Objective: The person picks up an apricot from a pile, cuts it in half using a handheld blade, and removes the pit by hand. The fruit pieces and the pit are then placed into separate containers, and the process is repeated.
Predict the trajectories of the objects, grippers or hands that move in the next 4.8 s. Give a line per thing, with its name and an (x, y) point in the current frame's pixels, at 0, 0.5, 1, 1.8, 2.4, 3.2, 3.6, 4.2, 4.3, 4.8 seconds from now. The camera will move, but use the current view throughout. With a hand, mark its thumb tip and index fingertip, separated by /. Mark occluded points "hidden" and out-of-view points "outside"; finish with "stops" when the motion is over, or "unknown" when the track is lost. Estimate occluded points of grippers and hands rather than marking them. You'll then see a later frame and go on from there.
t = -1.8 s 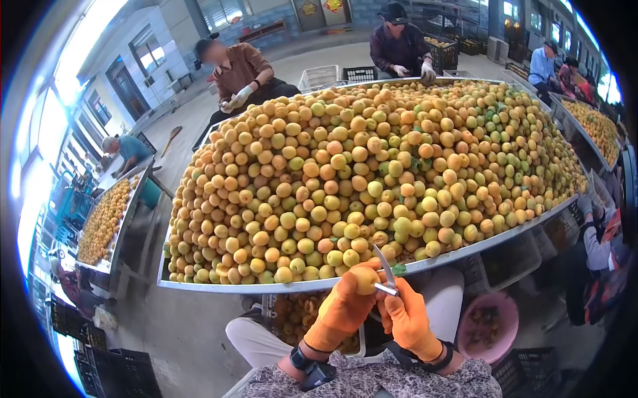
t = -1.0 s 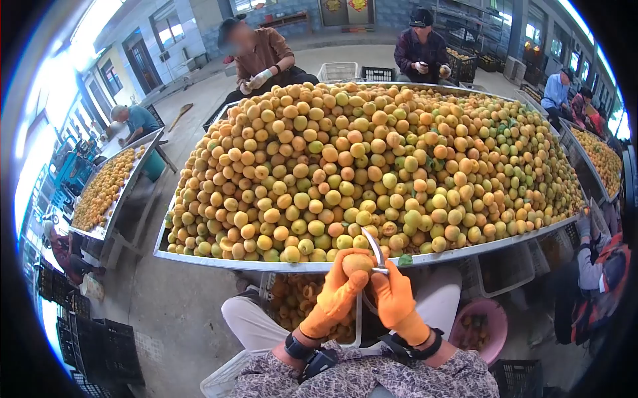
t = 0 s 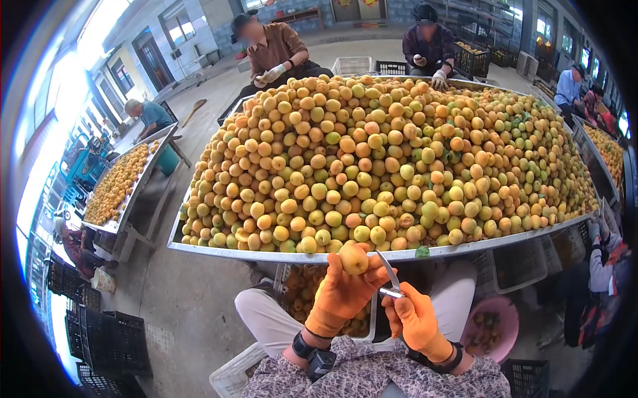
curved knife with red handle: (394, 287) (381, 283) (392, 294) (408, 307) (407, 304) (393, 280) (402, 265) (400, 270) (404, 272) (402, 275)
orange-yellow apricot: (354, 259) (362, 264) (377, 281) (395, 304) (396, 300) (379, 282) (379, 283) (378, 295) stops
left hand: (326, 255)/(367, 245) (337, 263)/(378, 256) (363, 292)/(389, 260) (396, 330)/(409, 280) (399, 326)/(407, 278) (369, 281)/(380, 265) (378, 283)/(373, 259) (359, 301)/(361, 279) (368, 307)/(368, 280) (381, 310)/(382, 291)
right hand: (402, 299)/(386, 305) (383, 292)/(377, 296) (391, 303)/(379, 289) (396, 316)/(383, 301) (397, 314)/(388, 293) (376, 304)/(379, 266) (383, 293)/(377, 270) (382, 309)/(366, 282) (381, 309)/(369, 282) (384, 304)/(374, 293)

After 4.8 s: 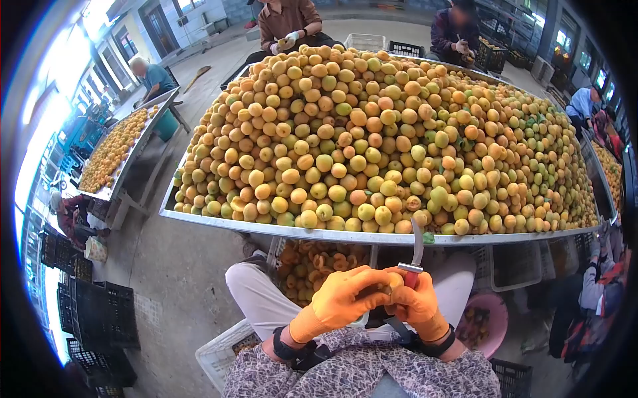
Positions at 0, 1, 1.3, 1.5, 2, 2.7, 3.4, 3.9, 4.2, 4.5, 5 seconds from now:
curved knife with red handle: (413, 263) (423, 251) (436, 264) (383, 261) (475, 273) (497, 289) (499, 231) (426, 253) (400, 260) (403, 268) (424, 243)
orange-yellow apricot: (387, 286) (403, 271) (413, 270) (351, 263) hidden hidden hidden hidden hidden hidden hidden
yellow apricot: hidden hidden hidden hidden hidden hidden (473, 182) (395, 242) (378, 252) (380, 259) (404, 246)
left hand: (387, 299)/(391, 278) (369, 262)/(381, 259) (343, 256)/(344, 257) (297, 233)/(299, 233) (400, 212)/(401, 205) (492, 156)/(494, 143) (469, 176)/(470, 171) (383, 243)/(399, 222) (369, 258)/(383, 233) (377, 269)/(383, 240) (409, 257)/(405, 229)
right hand: (391, 293)/(380, 278) (413, 268)/(393, 257) (403, 284)/(409, 252) (372, 275)/(380, 247) (458, 268)/(457, 262) (488, 283)/(486, 279) (497, 238)/(485, 238) (426, 264)/(411, 271) (398, 272)/(389, 274) (395, 274)/(393, 272) (421, 255)/(415, 261)

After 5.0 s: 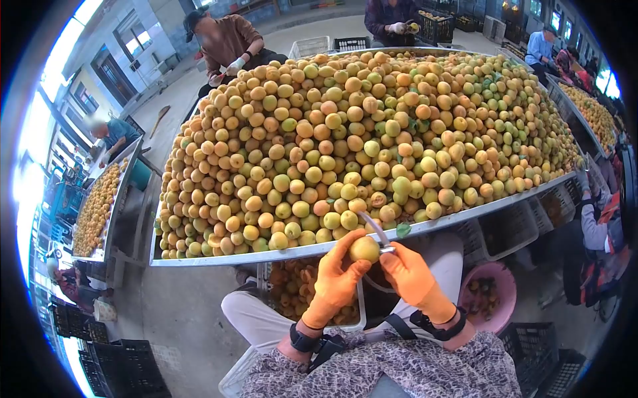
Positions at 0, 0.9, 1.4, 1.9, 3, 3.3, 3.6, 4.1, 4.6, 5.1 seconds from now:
curved knife with red handle: (384, 244) (385, 284) (387, 302) (397, 310) (393, 294) (381, 279) (388, 274) (395, 267) (401, 247) (387, 260)
yellow apricot: (364, 251) (365, 269) (369, 299) (375, 312) (376, 295) (353, 268) (364, 278) (378, 271) (381, 267) (369, 284)
left hand: (370, 261)/(362, 234) (344, 279)/(381, 253) (382, 328)/(384, 274) (380, 335)/(395, 288) (397, 324)/(387, 279) (369, 284)/(356, 255) (349, 260)/(378, 243) (367, 264)/(375, 251) (315, 272)/(318, 271) (355, 281)/(355, 274)
right hand: (382, 257)/(381, 263) (377, 301)/(380, 295) (367, 317)/(371, 297) (370, 322)/(368, 300) (375, 312)/(376, 299) (377, 298)/(387, 296) (370, 291)/(370, 255) (373, 283)/(373, 259) (403, 268)/(368, 256) (368, 285)/(358, 272)

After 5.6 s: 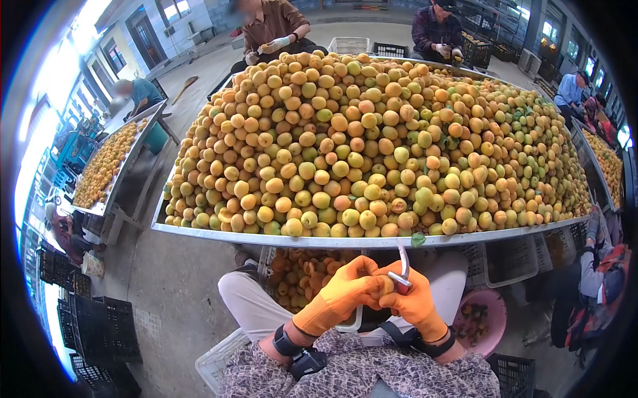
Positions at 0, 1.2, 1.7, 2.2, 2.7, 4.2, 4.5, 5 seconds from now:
curved knife with red handle: (402, 277) (418, 256) (483, 277) (494, 267) (442, 228) (382, 270) (379, 264) (422, 263)
greenish-yellow apricot: hidden hidden hidden hidden hidden (358, 268) (360, 266) (390, 255)
left hand: (382, 277)/(377, 275) (410, 265)/(415, 246) (473, 185)/(479, 165) (479, 170)/(478, 152) (379, 166)/(375, 159) (353, 283)/(364, 252) (357, 280)/(367, 249) (400, 256)/(396, 234)
right hand: (376, 298)/(377, 274) (394, 265)/(400, 245) (470, 275)/(469, 269) (482, 262)/(481, 258) (428, 229)/(425, 226) (368, 279)/(378, 278) (364, 274)/(374, 274) (432, 265)/(420, 267)

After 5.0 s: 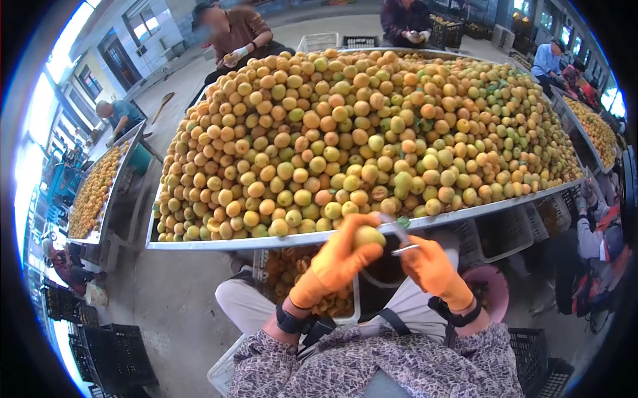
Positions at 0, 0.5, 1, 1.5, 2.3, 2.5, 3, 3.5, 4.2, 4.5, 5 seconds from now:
curved knife with red handle: (403, 246) (395, 260) (413, 276) (384, 280) (381, 285) (380, 277) (393, 286) (395, 288) (374, 274) (393, 259) (384, 268)
greenish-yellow apricot: (368, 241) (374, 240) (373, 263) (368, 259) (367, 264) (375, 268) (383, 283) (382, 288) (348, 265) (350, 264) (367, 267)
left hand: (377, 241)/(371, 220) (357, 236)/(379, 221) (366, 279)/(380, 240) (357, 272)/(378, 245) (355, 271)/(376, 246) (367, 278)/(381, 250) (367, 294)/(394, 256) (389, 319)/(399, 257) (353, 289)/(357, 249) (338, 263)/(361, 238) (355, 257)/(374, 241)
right hand: (413, 247)/(402, 250) (395, 271)/(392, 273) (410, 291)/(400, 287) (379, 295)/(381, 283) (370, 291)/(374, 273) (366, 290)/(371, 270) (372, 298)/(374, 272) (365, 297)/(369, 275) (369, 290)/(380, 283) (372, 285)/(374, 249) (358, 280)/(362, 250)

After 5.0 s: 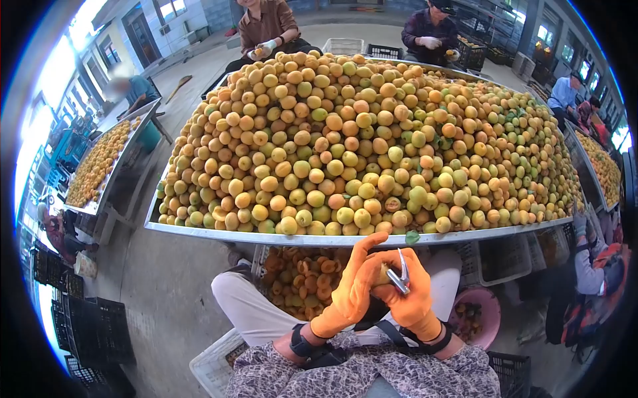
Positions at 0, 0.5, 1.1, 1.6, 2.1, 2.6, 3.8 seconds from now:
curved knife with red handle: (400, 279) (440, 244) (426, 265) (429, 277) (430, 289) (435, 281) (436, 286)
greenish-yellow apricot: (383, 276) (415, 256) (396, 282) (393, 289) (386, 297) (372, 279) (366, 302)
left hand: (374, 265)/(392, 251) (337, 263)/(352, 258) (401, 310)/(406, 255) (408, 316)/(409, 265) (395, 316)/(394, 273) (383, 304)/(385, 257) (362, 265)/(383, 299)
right hand: (371, 288)/(381, 258) (430, 266)/(410, 236) (407, 287)/(392, 269) (401, 297)/(399, 279) (394, 303)/(396, 284) (416, 291)/(414, 282) (414, 291)/(413, 299)

